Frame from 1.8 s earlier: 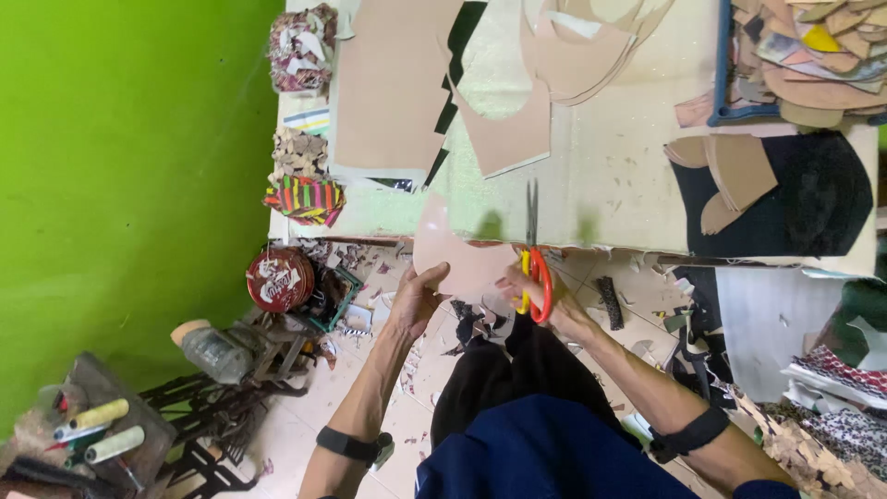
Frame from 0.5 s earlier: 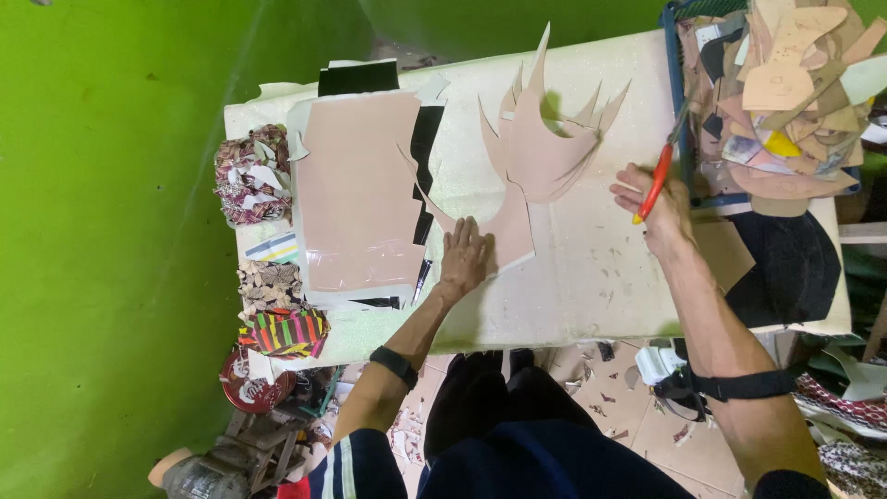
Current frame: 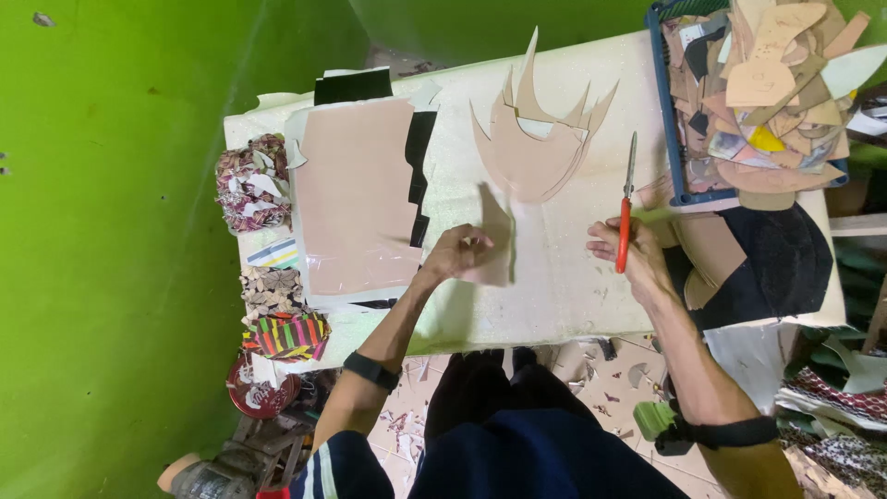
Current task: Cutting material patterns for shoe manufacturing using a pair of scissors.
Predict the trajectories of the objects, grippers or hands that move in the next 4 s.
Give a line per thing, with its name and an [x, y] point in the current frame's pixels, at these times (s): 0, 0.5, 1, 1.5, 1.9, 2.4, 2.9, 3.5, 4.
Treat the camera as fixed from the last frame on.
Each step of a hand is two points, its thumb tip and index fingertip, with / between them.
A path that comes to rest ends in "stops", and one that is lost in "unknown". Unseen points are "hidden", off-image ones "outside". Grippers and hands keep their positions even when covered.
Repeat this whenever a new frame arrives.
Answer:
scissors with orange and yellow handles: [626, 204] [594, 257] [451, 435] [398, 486] [387, 489] [372, 480] [362, 490] outside outside
glossy beige leather piece with pointed tips: [491, 243] [486, 300] [268, 434] outside [210, 474] [222, 474] [221, 485] [224, 496] outside
left hand: [475, 256]/[489, 242] [499, 324]/[495, 280] [357, 455]/[302, 388] outside/[236, 452] [297, 478]/[237, 430] [312, 484]/[256, 433] [281, 492]/[227, 441] outside/[231, 455] outside/[262, 451]
right hand: [598, 225]/[605, 224] [540, 299]/[559, 277] [455, 465]/[463, 459] outside/[409, 490] outside outside/[385, 487] outside outside outside/[368, 498]

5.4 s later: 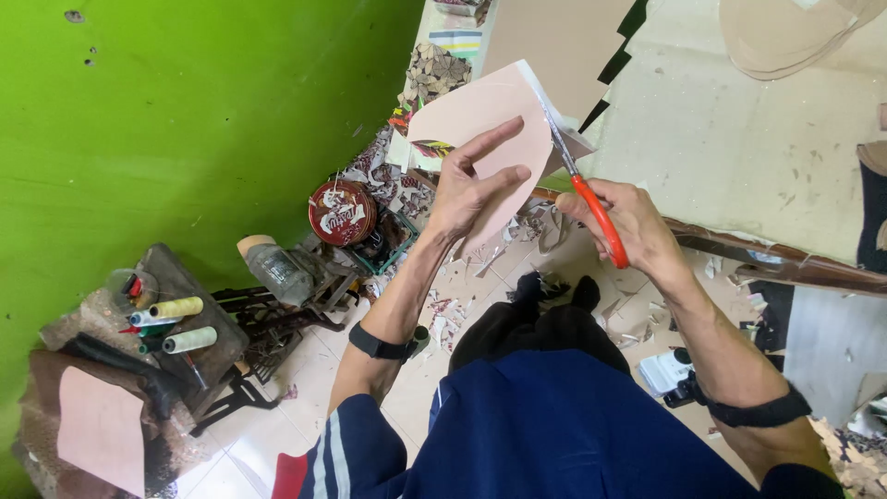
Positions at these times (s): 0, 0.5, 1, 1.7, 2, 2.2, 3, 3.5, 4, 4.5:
scissors with orange and yellow handles: [578, 182] [576, 191] [579, 184] [605, 197] [599, 197] [603, 198] [610, 205] [604, 199] [666, 144] [614, 180]
glossy beige leather piece with pointed tips: [489, 139] [487, 139] [498, 150] [509, 148] [524, 161] [531, 163] [545, 171] [542, 183] [544, 246] [556, 218]
left hand: [526, 177]/[518, 123] [512, 163]/[506, 112] [521, 178]/[521, 128] [516, 174]/[523, 133] [530, 180]/[535, 136] [536, 185]/[543, 141] [545, 182]/[550, 136] [542, 190]/[551, 149] [541, 239]/[549, 230] [539, 184]/[504, 124]
right hand: [582, 196]/[568, 215] [562, 208]/[572, 229] [563, 203]/[574, 221] [592, 226]/[616, 240] [588, 225]/[607, 238] [589, 225]/[601, 230] [601, 238]/[601, 234] [590, 229]/[606, 238] [608, 179]/[626, 174] [580, 225]/[606, 207]

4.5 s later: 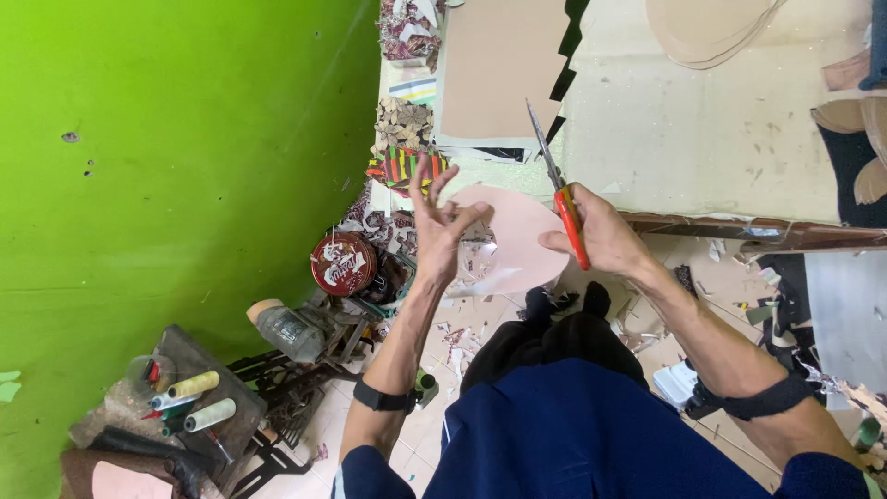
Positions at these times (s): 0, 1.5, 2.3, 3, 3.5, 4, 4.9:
scissors with orange and yellow handles: [561, 191] [482, 249] [484, 250] [487, 249] [495, 254] [488, 261] [508, 260]
glossy beige leather piece with pointed tips: [516, 238] [346, 176] [351, 170] [373, 164] [379, 160] [405, 171] [423, 176]
left hand: [487, 212]/[443, 162] [420, 216]/[360, 164] [421, 222]/[366, 166] [433, 228]/[382, 168] [427, 235]/[382, 166] [442, 243]/[402, 169] [419, 239]/[397, 168]
right hand: [539, 240]/[561, 218] [469, 278]/[486, 267] [472, 279]/[509, 282] [477, 275]/[511, 280] [483, 283]/[518, 285] [479, 281]/[506, 290] [508, 289]/[539, 293]

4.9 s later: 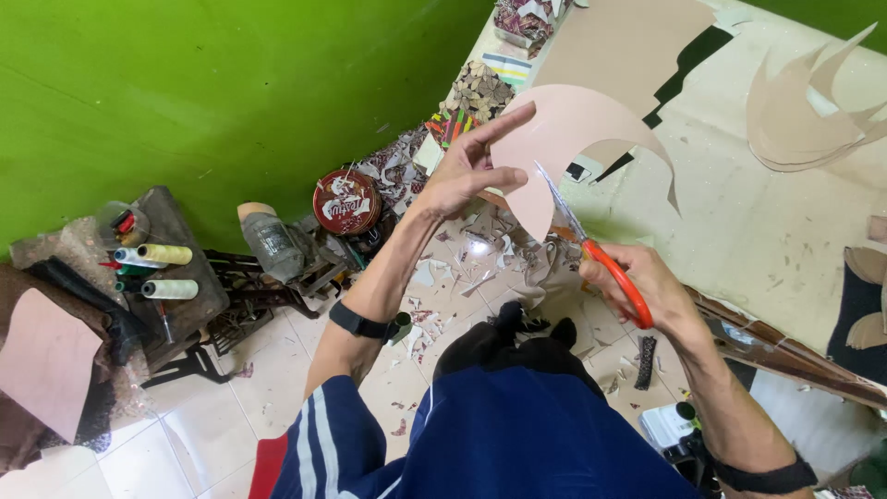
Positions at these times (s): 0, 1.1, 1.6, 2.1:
glossy beige leather piece with pointed tips: [557, 132] [572, 174] [571, 164] [574, 160]
left hand: [524, 187]/[532, 115] [527, 207]/[552, 156] [530, 190]/[548, 146] [531, 187]/[545, 146]
right hand: [582, 268]/[594, 287] [584, 262]/[576, 291] stops

